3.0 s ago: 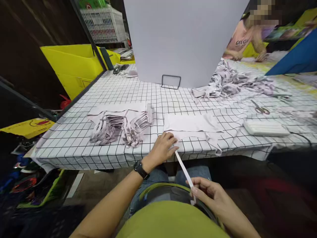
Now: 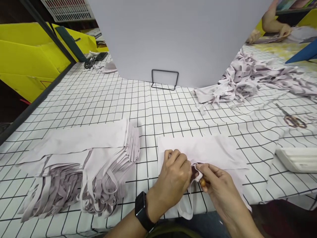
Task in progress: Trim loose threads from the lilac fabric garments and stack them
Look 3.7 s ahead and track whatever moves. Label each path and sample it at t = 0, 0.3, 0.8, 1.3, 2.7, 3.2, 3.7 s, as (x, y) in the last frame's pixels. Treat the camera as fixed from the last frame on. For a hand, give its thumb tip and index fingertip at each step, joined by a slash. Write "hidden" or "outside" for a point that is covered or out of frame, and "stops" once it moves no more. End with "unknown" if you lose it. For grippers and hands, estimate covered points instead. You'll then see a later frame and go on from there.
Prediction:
left hand: (189, 166)/(189, 174) (189, 166)/(189, 175) (187, 165)/(187, 175) (169, 163)/(176, 161) (118, 65)/(138, 53) unknown
right hand: (195, 162)/(197, 172) (194, 162)/(195, 171) (186, 168)/(195, 175) (232, 145)/(231, 151) unknown

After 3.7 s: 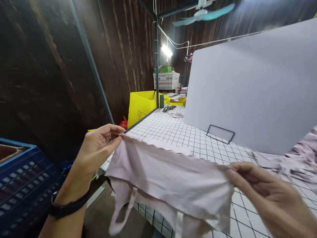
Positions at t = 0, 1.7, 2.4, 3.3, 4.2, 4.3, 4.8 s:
lilac strapped garment: (171, 184) (158, 148) stops
lilac strapped garment: hidden (275, 163) (255, 198) (268, 226) (264, 225) (266, 228) (267, 227)
left hand: (126, 137)/(126, 131) (239, 179)/(248, 184) (235, 190)/(225, 179) (224, 198)/(236, 198) (225, 192)/(225, 184) (222, 188)/(227, 186) (236, 175)/(230, 176)
right hand: (229, 173)/(228, 168) (268, 162)/(273, 159) (291, 209)/(285, 210) outside/(295, 230) outside outside outside/(291, 225)

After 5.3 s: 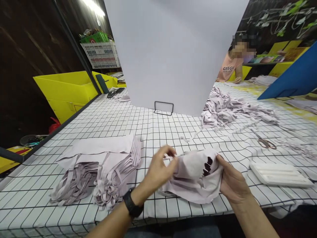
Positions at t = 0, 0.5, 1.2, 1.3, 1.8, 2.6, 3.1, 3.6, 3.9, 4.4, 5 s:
lilac strapped garment: (194, 175) (202, 172) (194, 168) (194, 168) (188, 165) (205, 165) (233, 162) (261, 156) (279, 121) hidden (190, 190)
left hand: (176, 159)/(176, 156) (185, 164)/(184, 170) (177, 137)/(186, 155) (177, 135)/(185, 150) (189, 137)/(185, 149) (198, 160)/(191, 157) (166, 162)/(162, 164) (152, 114)/(151, 115) (145, 54)/(155, 47) unknown
right hand: (215, 154)/(207, 155) (218, 155)/(208, 154) (211, 153)/(209, 154) (208, 156)/(205, 159) (215, 151)/(210, 152) (229, 143)/(226, 150) outside/(302, 118) outside unknown

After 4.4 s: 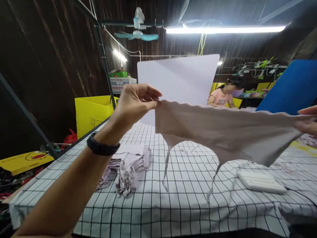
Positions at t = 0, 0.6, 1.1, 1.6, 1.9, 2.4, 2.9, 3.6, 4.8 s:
lilac strapped garment: (223, 131) (187, 179) (185, 170) (176, 172) (175, 170) (175, 171) (177, 168) (180, 167) (181, 169)
small orange-handled tool: hidden hidden hidden hidden hidden outside (229, 228) hidden hidden
left hand: (162, 104)/(163, 97) (155, 157)/(157, 159) (171, 161)/(175, 158) (208, 181)/(207, 172) (211, 187)/(208, 171) (211, 187)/(207, 171) (211, 181)/(212, 172) (208, 197)/(211, 201) (206, 206)/(206, 210)

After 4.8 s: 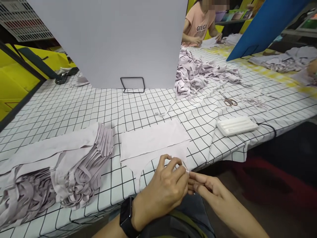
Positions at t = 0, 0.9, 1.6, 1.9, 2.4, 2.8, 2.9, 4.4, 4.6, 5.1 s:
lilac strapped garment: (154, 143) (153, 138) (153, 138) (152, 138) (153, 138) (153, 138) (152, 138) (158, 139) (154, 141) (151, 146)
left hand: (185, 180)/(185, 183) (173, 153)/(175, 153) (171, 143)/(172, 148) (172, 144)/(172, 149) (171, 143)/(172, 150) (171, 143)/(171, 150) (170, 144)/(171, 150) (154, 152)/(157, 146) (133, 163)/(137, 162) (141, 178)/(141, 173)
right hand: (187, 181)/(178, 174) (182, 159)/(182, 165) (175, 138)/(176, 148) (175, 138)/(178, 149) (174, 138)/(178, 148) (171, 140)/(178, 150) (171, 140)/(178, 150) (191, 181)/(191, 176) (150, 198)/(151, 195) outside

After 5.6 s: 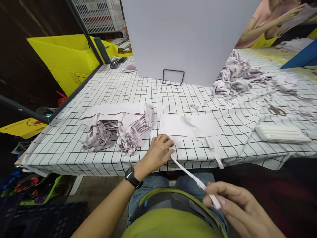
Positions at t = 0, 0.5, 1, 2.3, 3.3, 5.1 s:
lilac strapped garment: (190, 127) (189, 124) (191, 124) (188, 123) (188, 125) (101, 132)
small orange-handled tool: hidden hidden (190, 163) (187, 137) hidden hidden
left hand: (173, 150)/(174, 147) (189, 157)/(191, 158) (183, 147)/(184, 148) (179, 132)/(178, 138) (168, 133)/(177, 133) (6, 105)/(2, 106)
right hand: (209, 186)/(202, 185) (190, 156)/(187, 161) (185, 149)/(185, 158) (182, 127)/(185, 136) (197, 125)/(199, 133) (145, 110)/(149, 109)

